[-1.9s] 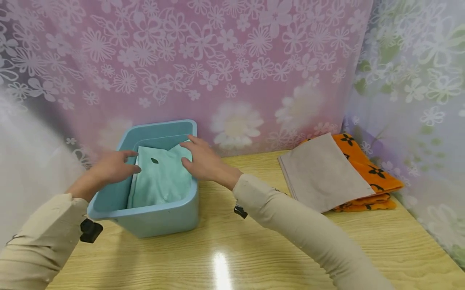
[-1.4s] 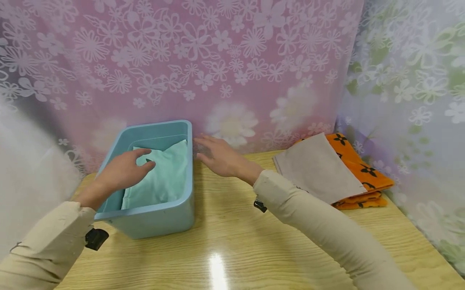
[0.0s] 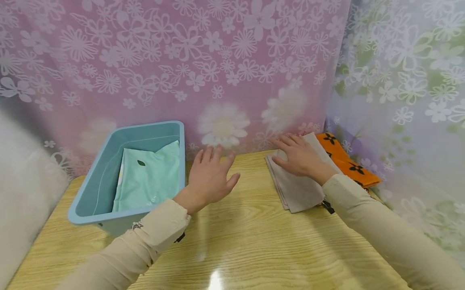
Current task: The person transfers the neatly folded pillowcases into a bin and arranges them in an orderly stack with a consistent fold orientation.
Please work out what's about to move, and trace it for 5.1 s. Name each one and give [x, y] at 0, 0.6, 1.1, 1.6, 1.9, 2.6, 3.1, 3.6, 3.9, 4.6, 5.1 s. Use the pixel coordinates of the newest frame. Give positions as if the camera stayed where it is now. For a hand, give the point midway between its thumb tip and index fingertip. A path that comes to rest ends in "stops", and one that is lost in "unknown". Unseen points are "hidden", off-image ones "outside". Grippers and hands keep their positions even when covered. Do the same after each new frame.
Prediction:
beige folded pillowcase: [299, 182] [299, 182] [299, 182] [299, 182] [299, 182] [305, 170] [307, 169] [309, 167] [308, 168] [308, 169] [304, 163]
left hand: [241, 164] [258, 176] unknown
right hand: [275, 149] [302, 160] [319, 161] [324, 156] [326, 153] [329, 154] [327, 158] [325, 159] [325, 160] [323, 161] [321, 153]

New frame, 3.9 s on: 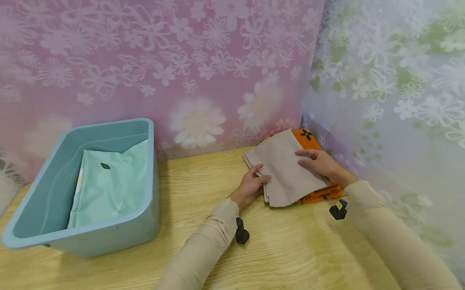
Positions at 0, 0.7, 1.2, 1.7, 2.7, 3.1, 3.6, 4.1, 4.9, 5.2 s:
beige folded pillowcase: [284, 168] [285, 169] [280, 165] [268, 156] [189, 155] [148, 163] [105, 170] [77, 174] stops
left hand: [272, 170] [274, 176] [266, 170] [249, 156] [172, 145] [140, 152] [104, 160] [82, 166] stops
right hand: [302, 157] [300, 158] [298, 150] [291, 144] [229, 137] [196, 137] [159, 145] [136, 146] [135, 148] [134, 149]

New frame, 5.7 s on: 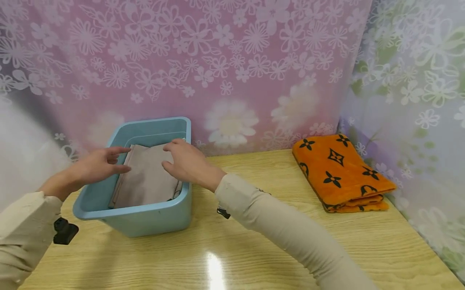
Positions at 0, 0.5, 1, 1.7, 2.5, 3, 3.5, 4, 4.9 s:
orange patterned folded pillowcase: [341, 171] [341, 171] [341, 171] [341, 171] [341, 171] [341, 171] [341, 171] [337, 172] [328, 177]
left hand: [138, 156] [143, 153] [164, 154] [215, 160] [259, 184] [278, 188] [291, 193] [301, 196] [293, 198]
right hand: [169, 156] [181, 152] [214, 142] [261, 147] [315, 155] [340, 159] [355, 163] [354, 167] [343, 174]

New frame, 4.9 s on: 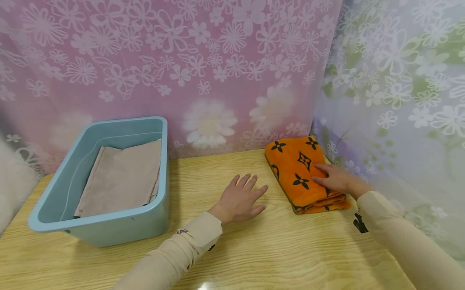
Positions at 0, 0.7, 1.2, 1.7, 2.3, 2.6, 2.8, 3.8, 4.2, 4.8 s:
orange patterned folded pillowcase: [303, 174] [284, 183] [267, 191] [253, 198] [257, 198] [257, 198] [257, 198] [253, 199] [253, 200] [256, 204]
left hand: [271, 196] [246, 194] [231, 195] [222, 196] [224, 193] [224, 193] [224, 192] [232, 191] [232, 192] [235, 194]
right hand: [317, 171] [296, 180] [279, 189] [264, 196] [295, 173] [296, 173] [293, 174] [272, 180] [274, 181] [276, 188]

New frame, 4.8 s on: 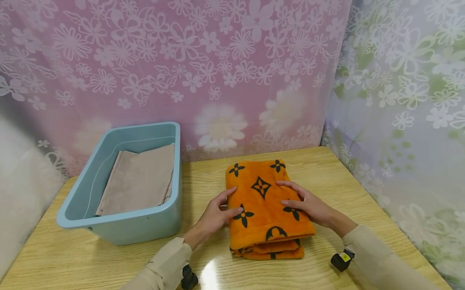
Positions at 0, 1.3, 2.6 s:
orange patterned folded pillowcase: [266, 206] [241, 151] [140, 143]
left hand: [244, 196] [214, 144] [121, 132]
right hand: [286, 191] [272, 133] [171, 122]

